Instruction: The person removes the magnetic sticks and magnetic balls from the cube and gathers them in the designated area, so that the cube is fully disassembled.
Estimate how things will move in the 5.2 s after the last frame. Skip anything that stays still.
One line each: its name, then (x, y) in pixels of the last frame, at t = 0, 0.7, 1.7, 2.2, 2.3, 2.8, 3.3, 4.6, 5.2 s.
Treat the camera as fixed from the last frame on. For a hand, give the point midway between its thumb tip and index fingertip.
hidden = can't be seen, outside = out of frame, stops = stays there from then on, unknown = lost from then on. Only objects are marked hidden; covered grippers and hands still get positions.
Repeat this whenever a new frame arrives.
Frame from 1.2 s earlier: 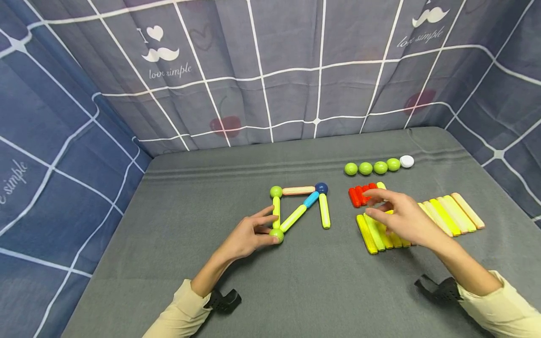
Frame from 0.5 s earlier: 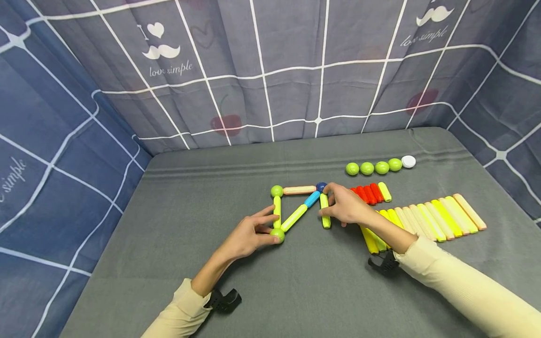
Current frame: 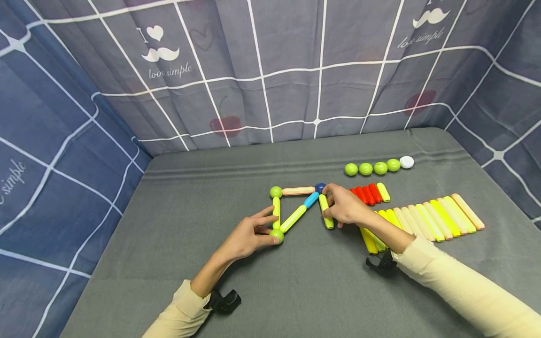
long yellow magnetic stick: (326, 211) (332, 217) (462, 203) (468, 207) (469, 208) (474, 211) hidden (476, 211) (476, 211)
green magnetic ball: (276, 236) (276, 236) (276, 236) (276, 236) (276, 236) (276, 236) (277, 237) (294, 254) (320, 243)
long yellow magnetic stick: (293, 218) (293, 218) (293, 218) (293, 218) (293, 218) (293, 218) (293, 218) (301, 228) (300, 225)
long yellow magnetic stick: (276, 212) (276, 212) (276, 212) (276, 212) (276, 212) (276, 212) (276, 213) (282, 231) (293, 241)
short light blue magnetic stick: (311, 199) (311, 199) (311, 199) (311, 199) (311, 199) (311, 199) (312, 199) (308, 203) (282, 206)
green magnetic ball: (276, 192) (276, 192) (276, 192) (276, 192) (276, 192) (276, 192) (276, 192) (271, 211) (267, 238)
long peach magnetic stick: (298, 191) (298, 191) (298, 191) (298, 191) (298, 191) (298, 191) (299, 190) (292, 199) (269, 214)
dark blue magnetic ball: (320, 188) (320, 188) (320, 188) (320, 188) (320, 188) (320, 188) (321, 189) (311, 190) (271, 195)
left hand: (278, 231) (278, 230) (278, 230) (278, 230) (278, 230) (277, 230) (278, 232) (275, 212) (272, 239)
right hand: (322, 207) (329, 210) (461, 193) unknown

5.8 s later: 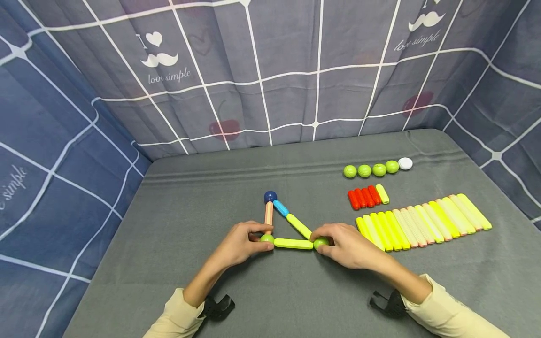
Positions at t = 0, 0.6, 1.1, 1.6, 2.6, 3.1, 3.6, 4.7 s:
green magnetic ball: (321, 244) (332, 201) (335, 172) stops
long yellow magnetic stick: (299, 226) (299, 226) (299, 226) (299, 226) (295, 224) (297, 223) (308, 228) (357, 237)
right hand: (314, 250) (328, 202) (332, 169) (335, 168) (290, 223) (292, 220) (302, 221) (353, 225)

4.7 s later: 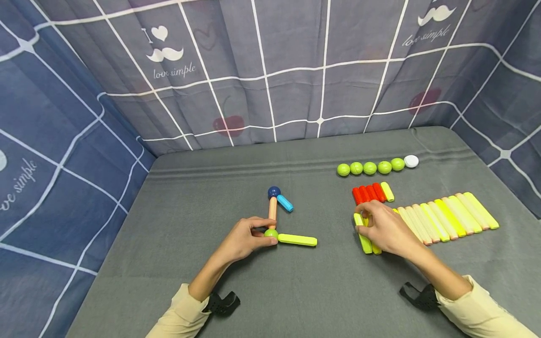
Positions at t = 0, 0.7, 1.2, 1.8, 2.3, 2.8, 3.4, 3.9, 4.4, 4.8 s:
long yellow magnetic stick: (363, 234) (353, 224) stops
long yellow magnetic stick: (298, 239) (298, 239) (297, 240) (298, 247) (321, 244) (327, 244) (336, 233) (349, 234) stops
right hand: (358, 222) (319, 239) (300, 245) (299, 250) (322, 245) (326, 241) (333, 232) (342, 231) (347, 227) (343, 224)

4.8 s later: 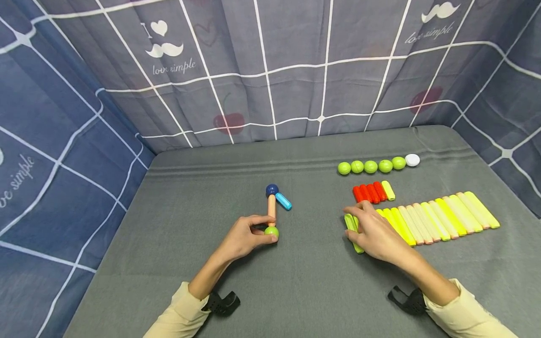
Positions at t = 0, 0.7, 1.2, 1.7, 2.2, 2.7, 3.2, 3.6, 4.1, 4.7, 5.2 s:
short light blue magnetic stick: (284, 201) (281, 199) (282, 199) (282, 202) (307, 195) (343, 191) (349, 195) stops
green magnetic ball: (271, 233) (272, 233) (271, 232) (272, 232) (271, 233) (271, 232) (272, 233) (272, 232) (271, 233) (277, 235) (293, 231)
dark blue magnetic ball: (272, 191) (272, 191) (272, 191) (272, 191) (272, 191) (272, 191) (272, 191) (272, 191) (272, 191) (261, 194) (261, 200)
right hand: (344, 223) (279, 201) (279, 200) (279, 203) (304, 196) (341, 190) (347, 194) (348, 190) (346, 192) (331, 215) (299, 235)

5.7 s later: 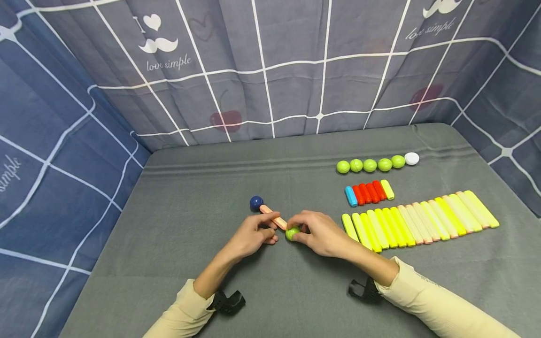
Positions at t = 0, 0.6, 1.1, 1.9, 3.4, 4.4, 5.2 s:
green magnetic ball: (292, 234) (306, 232) (309, 230) (311, 220) (330, 171) stops
long peach magnetic stick: (274, 218) (282, 223) (283, 226) (283, 226) (283, 225) (282, 223) (280, 227)
dark blue magnetic ball: (256, 203) (258, 216) (259, 223) stops
left hand: (275, 224) (265, 224) (263, 226) stops
right hand: (288, 237) (301, 238) (303, 234) (306, 223) (329, 168) (317, 176) (284, 229)

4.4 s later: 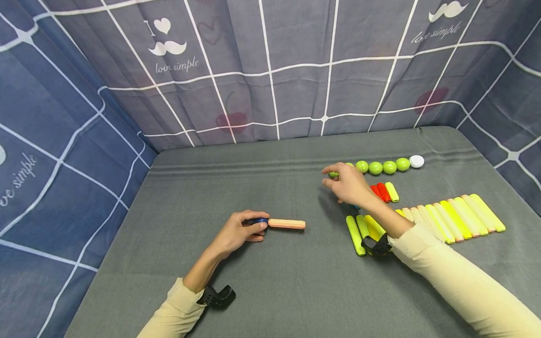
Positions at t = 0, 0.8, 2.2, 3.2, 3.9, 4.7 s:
long peach magnetic stick: (287, 223) (285, 228) (329, 246) (341, 243) (350, 237) (351, 238)
dark blue magnetic ball: (261, 223) (262, 223) (264, 223) (263, 223) (263, 223) (310, 182)
left hand: (266, 224) (265, 224) (265, 224) (265, 224) (265, 224) (311, 182)
right hand: (321, 178) (288, 230) (342, 240) (337, 253) (345, 236) (344, 238)

